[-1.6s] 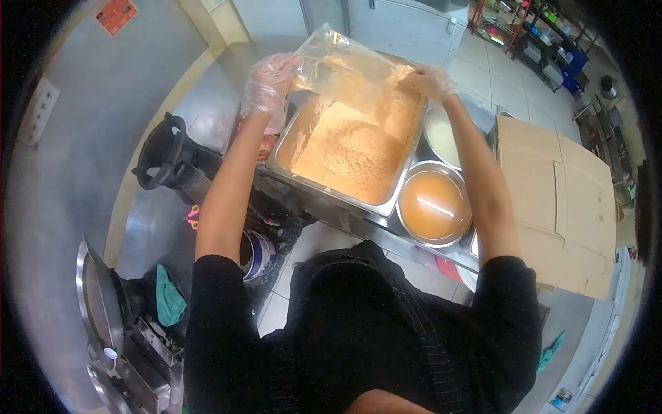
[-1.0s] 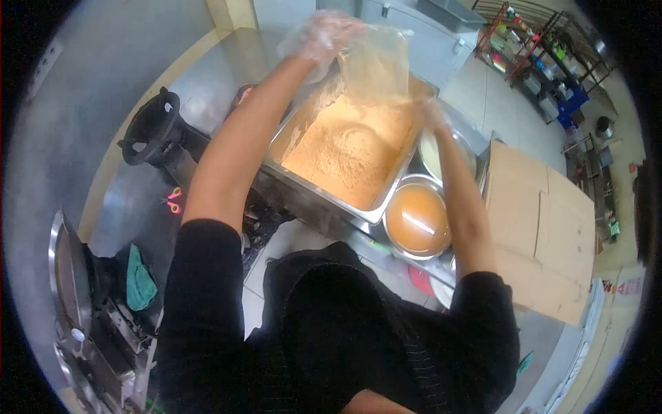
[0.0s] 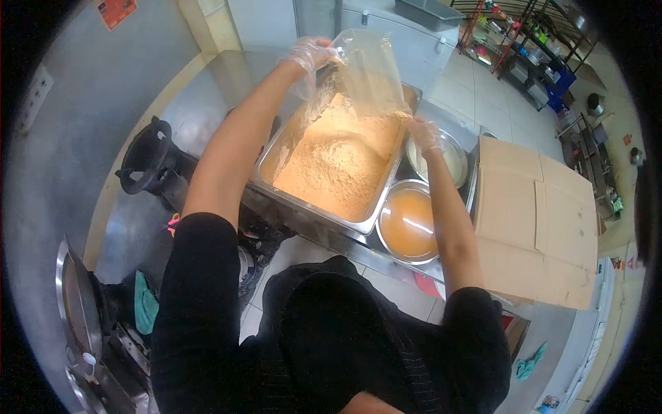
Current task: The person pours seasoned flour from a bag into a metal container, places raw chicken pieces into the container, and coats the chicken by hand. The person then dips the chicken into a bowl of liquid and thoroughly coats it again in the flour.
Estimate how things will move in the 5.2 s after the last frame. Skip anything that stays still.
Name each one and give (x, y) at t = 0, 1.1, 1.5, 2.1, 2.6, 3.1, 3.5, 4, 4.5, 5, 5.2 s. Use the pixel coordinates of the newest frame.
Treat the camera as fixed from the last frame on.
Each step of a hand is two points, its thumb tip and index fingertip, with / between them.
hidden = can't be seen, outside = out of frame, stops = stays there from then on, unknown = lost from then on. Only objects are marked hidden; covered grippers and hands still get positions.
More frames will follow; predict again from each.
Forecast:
clear plastic flour bag: (369, 72) (363, 77) (356, 78) (324, 90) (329, 100) (351, 124) (333, 182) (324, 143) (340, 162) (398, 340) (395, 312)
left hand: (337, 49)/(334, 45) (316, 48)/(305, 35) (308, 53)/(296, 42) (281, 129)/(275, 124) (278, 133)/(272, 132) (303, 135)/(301, 129) (301, 141)/(301, 135) (227, 276)/(223, 267) (227, 336)/(227, 338) (223, 302)/(228, 306) (234, 298)/(234, 305)
right hand: (408, 118)/(409, 120) (399, 105)/(403, 103) (395, 108)/(402, 109) (384, 69)/(386, 67) (396, 73)/(396, 72) (387, 91)/(376, 118) (394, 185)/(370, 186) (347, 145)/(347, 146) (385, 182)/(379, 179) (391, 345)/(386, 339) (392, 319)/(389, 316)

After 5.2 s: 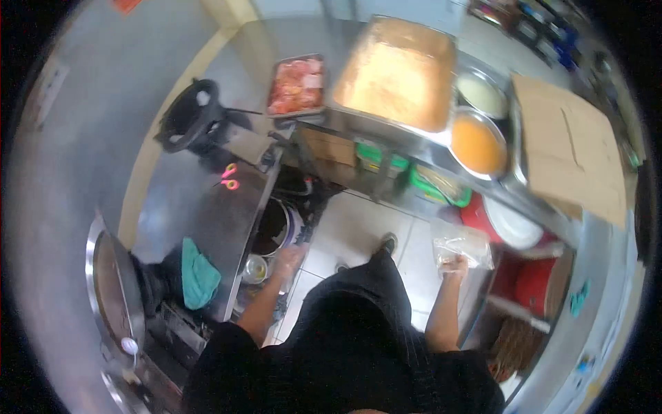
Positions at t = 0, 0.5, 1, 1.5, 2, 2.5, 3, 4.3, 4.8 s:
bunch of raw chicken pieces: (296, 99) (296, 99) (296, 99) (294, 102) (284, 90) (359, 40) (409, 87) (391, 103) (391, 103)
left hand: (303, 243)/(301, 254) (327, 235)/(316, 261) (294, 152)/(291, 160) (292, 110)/(294, 104) (276, 90)/(277, 85) (319, 23)/(324, 18) (391, 60)/(389, 59) (300, 95)/(303, 88) (295, 93)/(293, 89)
right hand: (460, 251)/(456, 248) (455, 192)/(451, 193) (435, 207)/(433, 207) (294, 91)/(294, 89) (287, 74)/(290, 78) (351, 26)/(350, 30) (421, 83)/(422, 86) (403, 67)/(407, 67) (412, 71)/(414, 71)

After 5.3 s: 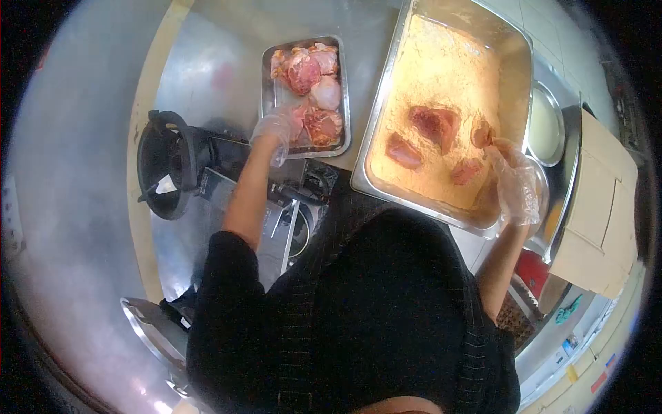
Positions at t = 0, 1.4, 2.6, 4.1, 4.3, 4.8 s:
bunch of raw chicken pieces: (437, 137) (437, 137) hidden hidden hidden (446, 155)
left hand: (299, 131)/(290, 120) (441, 88)/(437, 84) (404, 171)/(418, 150) (427, 156)/(444, 132) (427, 138)/(427, 116) (410, 148)/(427, 120)
right hand: (495, 149)/(496, 142) (466, 94)/(463, 94) (470, 168)/(471, 159) (456, 167)/(469, 145) (443, 156)/(456, 139) (459, 186)/(466, 158)

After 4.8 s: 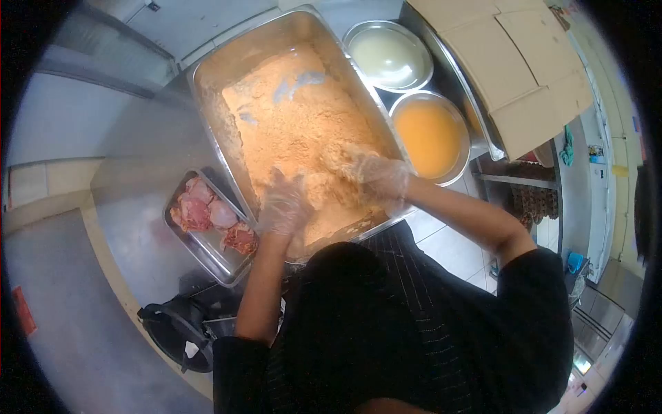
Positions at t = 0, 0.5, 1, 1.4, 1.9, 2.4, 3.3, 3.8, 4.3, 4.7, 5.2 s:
bunch of raw chicken pieces: (333, 176) (323, 171) (310, 150) (311, 154) (305, 143) (292, 128) (323, 148) (307, 134) (308, 137) (322, 141) (332, 140)
left hand: (304, 198)/(295, 167) (307, 158)/(295, 142) (285, 102)/(280, 105) (270, 91)/(270, 104) (293, 136)/(284, 123) (262, 118)/(257, 105) (310, 140)/(292, 122) (271, 113)/(278, 112) (293, 126)/(302, 129) (275, 142)/(272, 131) (288, 131)/(282, 114)
right hand: (359, 194)/(347, 165) (330, 150)/(330, 127) (326, 164)/(317, 125) (309, 183)/(312, 175) (309, 131)/(307, 112) (309, 115)/(303, 90) (324, 132)/(327, 120) (333, 121)/(313, 105) (313, 136)/(307, 103) (325, 126)/(323, 114) (344, 121)/(338, 110)

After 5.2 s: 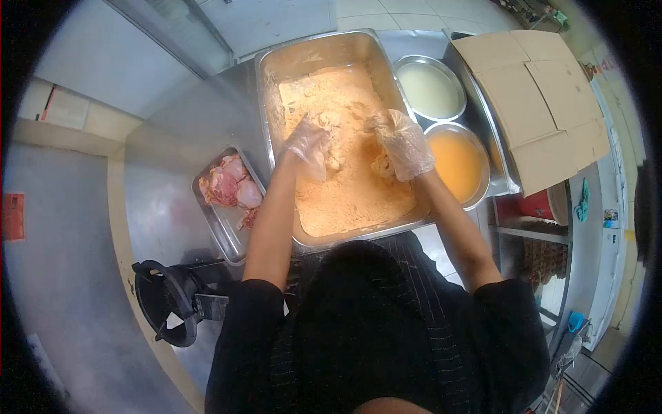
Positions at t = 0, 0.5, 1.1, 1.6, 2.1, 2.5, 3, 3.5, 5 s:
bunch of raw chicken pieces: (368, 148) (366, 157) (378, 154) (370, 150) (371, 139) (360, 132) (415, 99) (459, 144) (448, 155)
left hand: (331, 131)/(328, 117) (358, 129)/(356, 109) (322, 135)/(324, 126) (367, 127)/(372, 120) (329, 114)/(324, 105) (314, 114)/(313, 111) (319, 118)/(319, 125) (327, 120)/(319, 122) (331, 121)/(326, 137)
right hand: (382, 129)/(379, 120) (355, 143)/(352, 121) (380, 135)/(375, 124) (362, 135)/(363, 115) (368, 121)/(370, 112) (354, 119)/(357, 112) (436, 88)/(433, 72) (458, 139)/(454, 124) (445, 158)/(447, 143)

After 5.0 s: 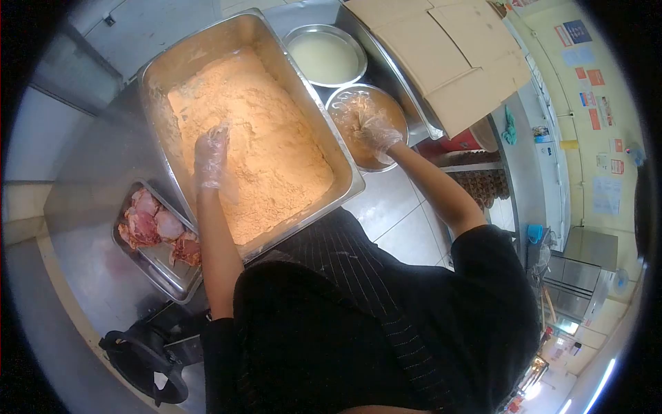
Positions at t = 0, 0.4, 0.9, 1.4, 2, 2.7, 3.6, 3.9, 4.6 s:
bunch of raw chicken pieces: (358, 118) (358, 117) (371, 117) (388, 103) (395, 98) (399, 95) (386, 86) (289, 127) (251, 168)
left hand: (224, 120)/(224, 139) (225, 119)/(225, 134) (226, 122)/(227, 127) (231, 122)/(226, 127) (235, 133)/(229, 132) (228, 132)/(232, 129) (201, 102)/(193, 105) (187, 108)/(179, 97) (206, 107)/(197, 106)
right hand: (356, 122)/(355, 106) (356, 117)/(357, 107) (375, 105)/(376, 92) (391, 91)/(388, 80) (402, 87)/(397, 78) (409, 86)/(404, 72) (398, 85)/(393, 65) (290, 129)/(266, 109) (231, 82)/(247, 78)

